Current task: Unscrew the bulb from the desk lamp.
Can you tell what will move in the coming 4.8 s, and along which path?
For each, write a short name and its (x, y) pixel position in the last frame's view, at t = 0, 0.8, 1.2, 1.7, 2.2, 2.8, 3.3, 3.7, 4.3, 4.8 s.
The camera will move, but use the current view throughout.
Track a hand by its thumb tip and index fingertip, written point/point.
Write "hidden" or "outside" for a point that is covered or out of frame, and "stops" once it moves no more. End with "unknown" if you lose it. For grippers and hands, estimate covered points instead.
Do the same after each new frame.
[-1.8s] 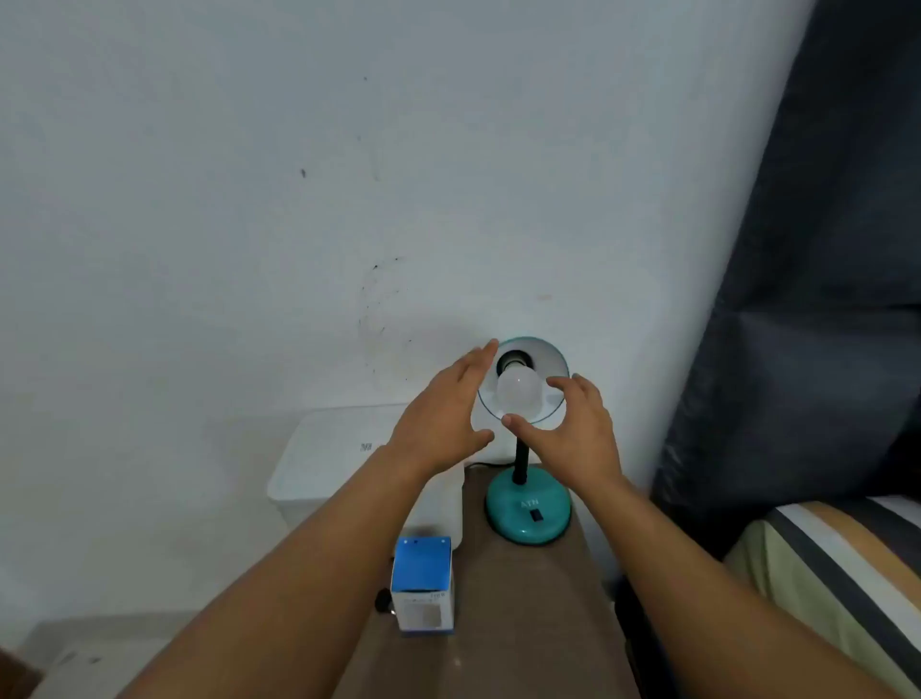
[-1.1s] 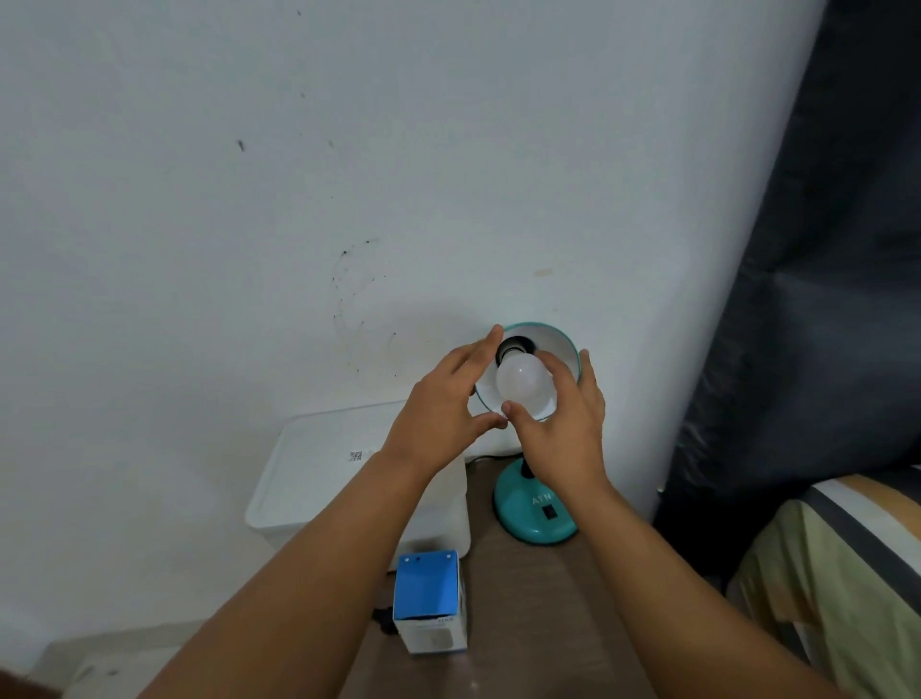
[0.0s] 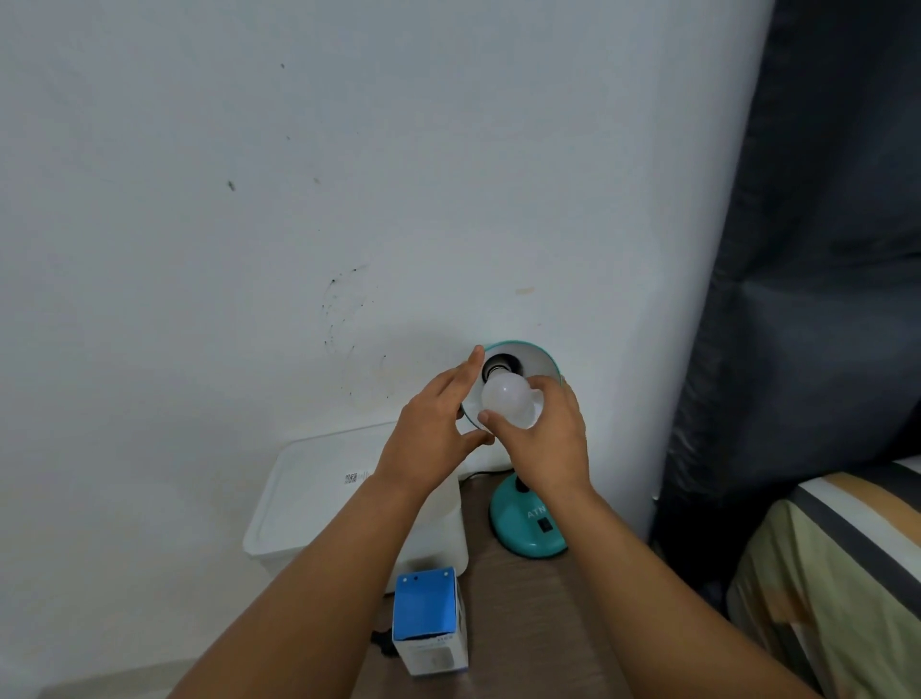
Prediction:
right hand: (480, 410)/(524, 376) (484, 417)/(533, 364) (493, 419)/(530, 361) (480, 412)/(529, 367) (480, 405)/(532, 376) (496, 416)/(519, 368) (491, 410)/(514, 366) (497, 418)/(523, 369) (487, 412)/(535, 366) (492, 413)/(528, 374)

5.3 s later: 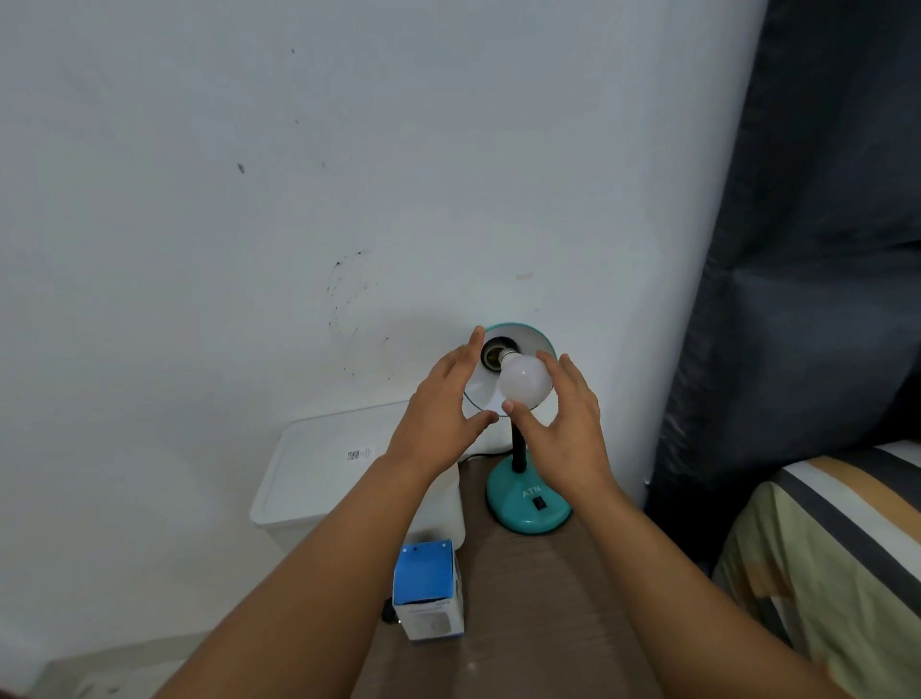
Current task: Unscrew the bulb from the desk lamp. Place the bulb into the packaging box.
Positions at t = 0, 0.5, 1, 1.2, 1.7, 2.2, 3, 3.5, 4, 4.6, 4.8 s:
white light bulb: (522, 378) (558, 467) (540, 571) (524, 577) (498, 567) (482, 575) (474, 586) stops
left hand: (501, 409)/(477, 324) (491, 474)/(459, 410) (417, 645)/(373, 585) (416, 673)/(364, 608) (422, 668)/(373, 616) (437, 653)/(387, 595) (459, 602)/(416, 589) (462, 608)/(418, 594) (456, 605)/(421, 587) (441, 581)/(391, 509) (441, 582)/(389, 507)
right hand: (507, 400)/(540, 349) (544, 491)/(577, 438) (530, 596)/(548, 545) (513, 606)/(532, 557) (489, 599)/(509, 548) (485, 575)/(483, 544) (444, 588)/(443, 552) (437, 537)/(441, 529) (444, 528)/(435, 510) (446, 530)/(432, 509) (443, 540)/(435, 512)

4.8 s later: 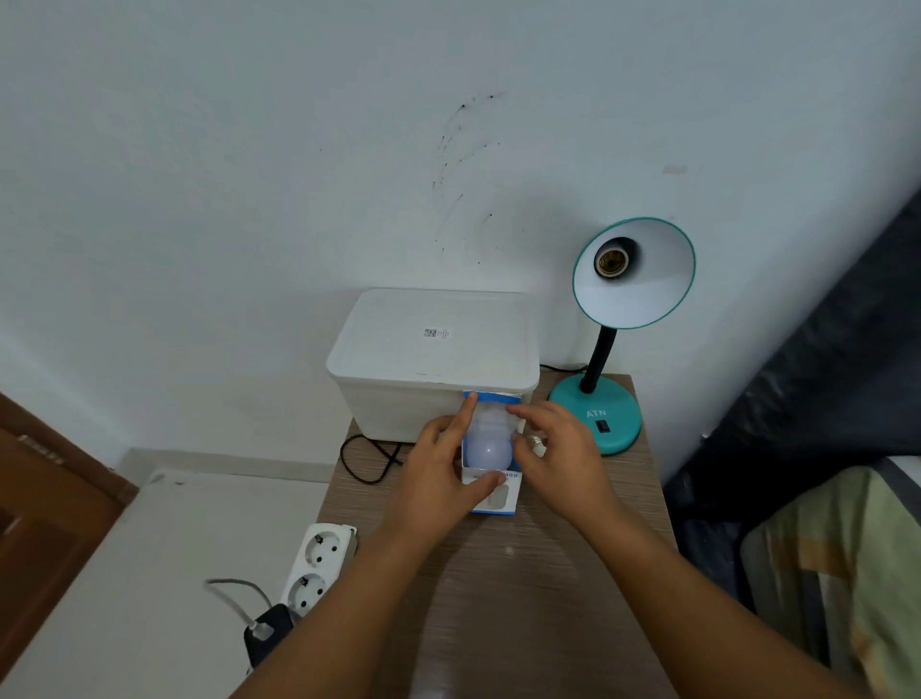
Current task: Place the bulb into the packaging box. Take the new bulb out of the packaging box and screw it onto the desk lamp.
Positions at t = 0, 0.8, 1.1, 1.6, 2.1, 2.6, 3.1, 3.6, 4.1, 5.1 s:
white light bulb: (491, 448) (489, 447) (490, 448) (489, 441) (536, 449) (594, 451) (635, 441) (681, 323) (639, 284) (631, 270)
left hand: (501, 470)/(465, 389) (503, 475)/(462, 387) (503, 474)/(464, 387) (499, 479)/(462, 389) (497, 478)/(461, 394) (492, 478)/(478, 436) (489, 478)/(473, 432) (551, 395)/(542, 333) (603, 326)/(604, 209) (605, 315)/(614, 212)
right hand: (512, 433)/(508, 405) (473, 459)/(502, 447) (474, 463)/(503, 449) (470, 449)/(496, 430) (519, 464)/(552, 423) (573, 467)/(607, 428) (610, 469)/(648, 421) (641, 358)/(693, 308) (608, 314)/(646, 269) (605, 286)/(638, 255)

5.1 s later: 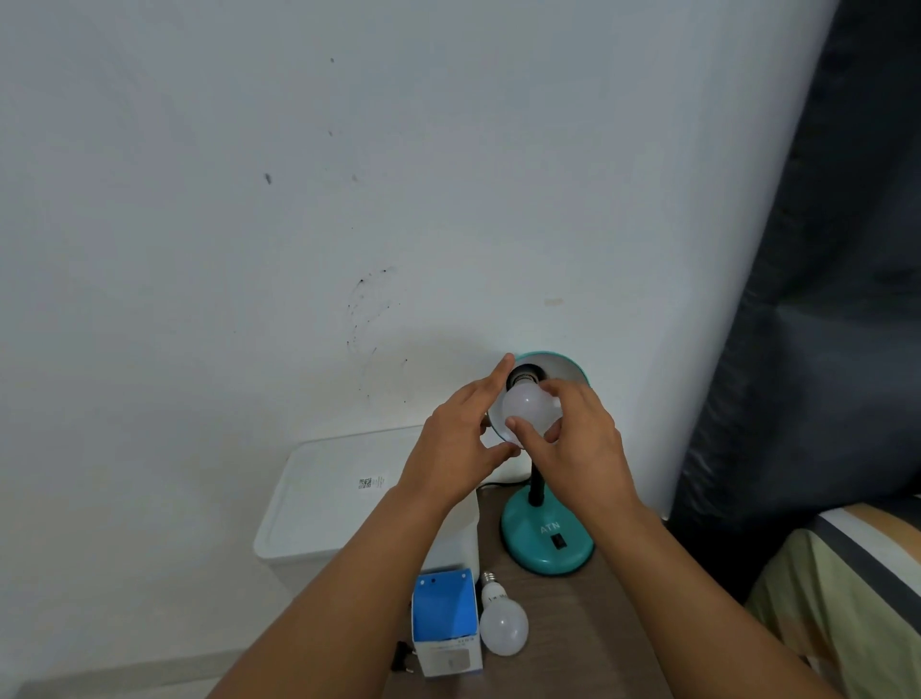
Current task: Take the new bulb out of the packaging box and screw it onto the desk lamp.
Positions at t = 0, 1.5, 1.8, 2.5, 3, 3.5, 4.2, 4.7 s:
right hand: (514, 418)/(538, 383) (516, 425)/(538, 371) (520, 413)/(548, 380) (524, 435)/(540, 383) (521, 418)/(554, 388) (516, 425)/(545, 375) stops

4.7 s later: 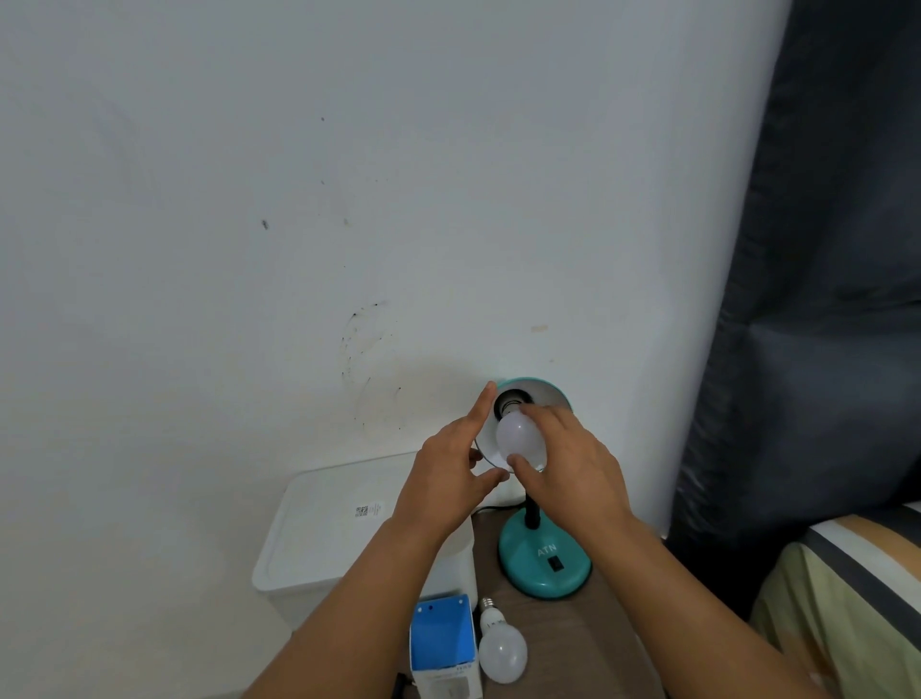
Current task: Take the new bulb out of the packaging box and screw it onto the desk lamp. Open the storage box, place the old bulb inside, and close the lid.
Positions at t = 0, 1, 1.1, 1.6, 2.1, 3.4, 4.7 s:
white storage box lid: (363, 515) (363, 515) (363, 515) (363, 515) (363, 515) (361, 516) outside
left hand: (510, 467)/(492, 380) (509, 468)/(488, 381) (511, 469)/(488, 381) (446, 511)/(410, 435) (330, 579)/(283, 525) (304, 607)/(239, 549) outside
right hand: (509, 453)/(525, 403) (510, 442)/(536, 404) (512, 445)/(537, 402) (530, 532)/(534, 474) (447, 609)/(475, 514) (418, 582)/(461, 492) outside

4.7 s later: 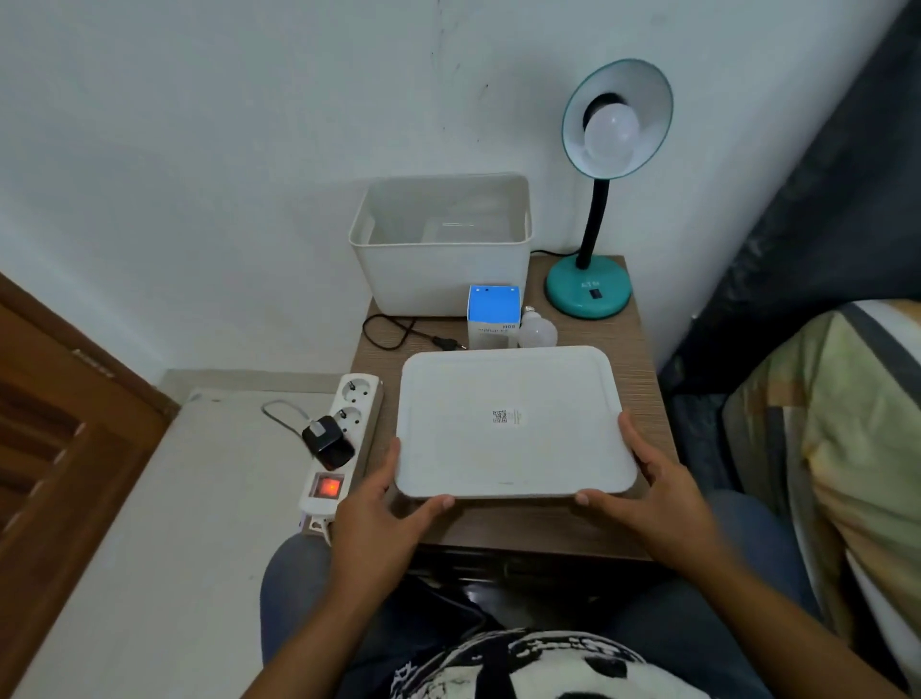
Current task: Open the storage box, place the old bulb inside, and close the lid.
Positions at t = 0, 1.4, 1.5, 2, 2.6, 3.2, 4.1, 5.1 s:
white light bulb: (537, 331) (537, 331) (537, 331) (537, 331) (539, 330) (544, 236) (481, 222) (474, 219)
white storage box lid: (509, 421) (510, 462) stops
left hand: (452, 501)/(396, 435) (451, 466)/(421, 433) (449, 433)/(427, 407) (424, 241)/(374, 228) (409, 236)/(365, 229) (410, 236)/(365, 228) (407, 236)/(352, 219) (450, 403)/(415, 352)
right hand: (576, 500)/(622, 410) (578, 486)/(608, 433) (578, 467)/(602, 420) (548, 362)/(549, 318) (525, 345)/(535, 311) (539, 272)/(547, 221) (480, 239)/(480, 207) (565, 404)/(577, 359)

